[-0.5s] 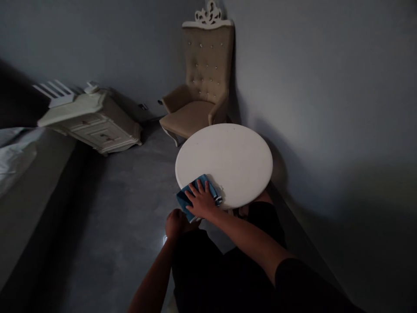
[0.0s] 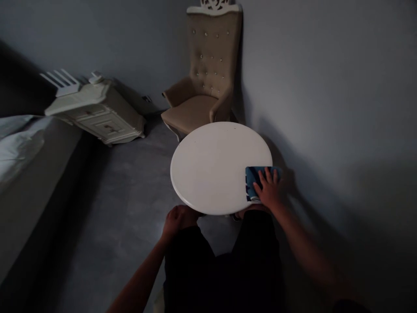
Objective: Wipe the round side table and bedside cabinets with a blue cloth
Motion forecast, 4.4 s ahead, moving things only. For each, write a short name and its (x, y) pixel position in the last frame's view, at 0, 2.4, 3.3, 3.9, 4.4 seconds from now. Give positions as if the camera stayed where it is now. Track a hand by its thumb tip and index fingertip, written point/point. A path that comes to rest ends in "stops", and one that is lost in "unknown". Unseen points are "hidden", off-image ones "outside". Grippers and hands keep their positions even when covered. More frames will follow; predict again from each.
folded blue patterned cloth: (262, 183) (243, 157) (256, 153) (178, 165) (252, 139)
right hand: (255, 182)/(259, 171) (230, 155)/(237, 147) (246, 149)/(253, 141) (167, 167)/(169, 157) (248, 136)/(255, 130)

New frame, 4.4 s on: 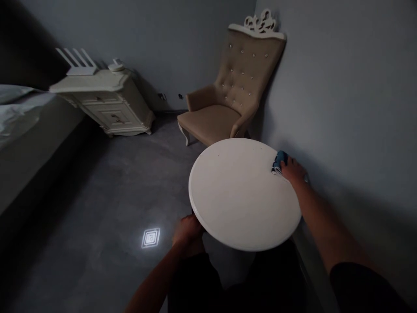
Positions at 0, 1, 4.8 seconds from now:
folded blue patterned cloth: (285, 165) (279, 159) (203, 160)
left hand: (203, 222)/(201, 223) (201, 219)/(200, 223) (182, 213)/(178, 205)
right hand: (282, 161)/(288, 156) (273, 153)/(278, 149) (192, 162)/(193, 159)

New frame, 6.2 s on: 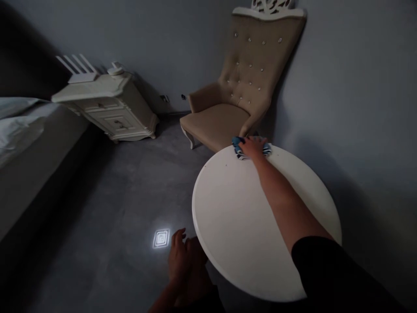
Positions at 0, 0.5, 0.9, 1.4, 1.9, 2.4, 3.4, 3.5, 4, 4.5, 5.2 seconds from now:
folded blue patterned cloth: (251, 148) (209, 227) (307, 275) (311, 176) (233, 153) (212, 251) (298, 165) (294, 162) (207, 170) (239, 277) (254, 183)
left hand: (187, 239)/(186, 230) (178, 249)/(178, 239) (188, 244)/(186, 235) (188, 240)/(187, 233) (186, 243)/(188, 232) (176, 252)/(176, 241) (189, 241)/(188, 231) (188, 241)/(188, 231) (184, 244)/(184, 234) (182, 249)/(182, 238) (190, 241)/(189, 232)
right hand: (242, 142)/(244, 141) (199, 243)/(192, 225) (298, 281)/(292, 253) (314, 173)/(320, 171) (225, 151)/(227, 145) (202, 270)/(194, 257) (301, 157)/(305, 161) (296, 154)/(301, 157) (196, 170)/(200, 165) (235, 304)/(219, 278) unknown

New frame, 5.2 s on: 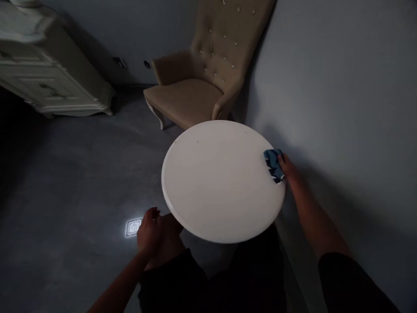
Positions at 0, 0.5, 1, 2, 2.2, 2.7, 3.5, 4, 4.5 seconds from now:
folded blue patterned cloth: (221, 158) (228, 127) (167, 183) (265, 159) (243, 135) (179, 161) (233, 163) (217, 169) (247, 174)
left hand: (158, 215)/(157, 208) (156, 215)/(156, 207) (149, 221)/(150, 212) (158, 215)/(157, 208) (156, 216)/(156, 208) (153, 219)/(153, 211) (155, 218)/(156, 211) (156, 218)/(156, 210) (160, 216)/(162, 209)

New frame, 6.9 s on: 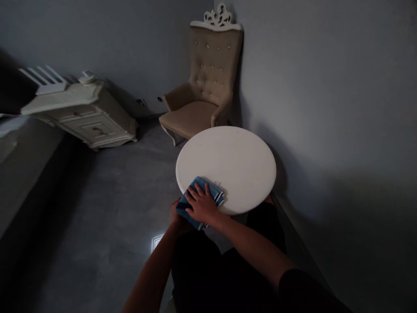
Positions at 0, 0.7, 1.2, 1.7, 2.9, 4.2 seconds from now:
folded blue patterned cloth: (200, 202) (242, 192) (225, 194) (237, 198) (236, 203) (262, 183)
left hand: (188, 204)/(187, 202) (185, 197)/(186, 201) (187, 197)/(188, 200) (200, 219)/(199, 213) (227, 212)/(231, 212) unknown
right hand: (187, 210)/(183, 195) (226, 192)/(230, 179) (213, 196)/(214, 183) (237, 224)/(227, 211) (238, 225)/(230, 219) (258, 200)/(258, 189)

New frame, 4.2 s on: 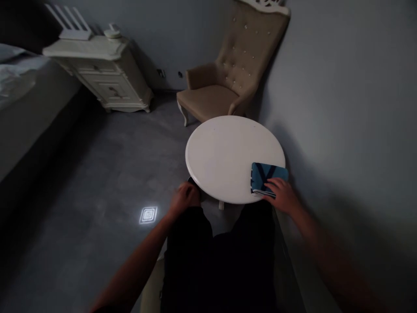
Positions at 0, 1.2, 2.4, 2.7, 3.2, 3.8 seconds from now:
folded blue patterned cloth: (268, 179) (199, 128) (258, 180) (212, 180) (225, 180) (268, 147)
right hand: (261, 194)/(262, 184) (185, 130)/(188, 127) (245, 186)/(250, 173) (194, 191)/(198, 175) (209, 190)/(211, 175) (255, 148)/(259, 139)

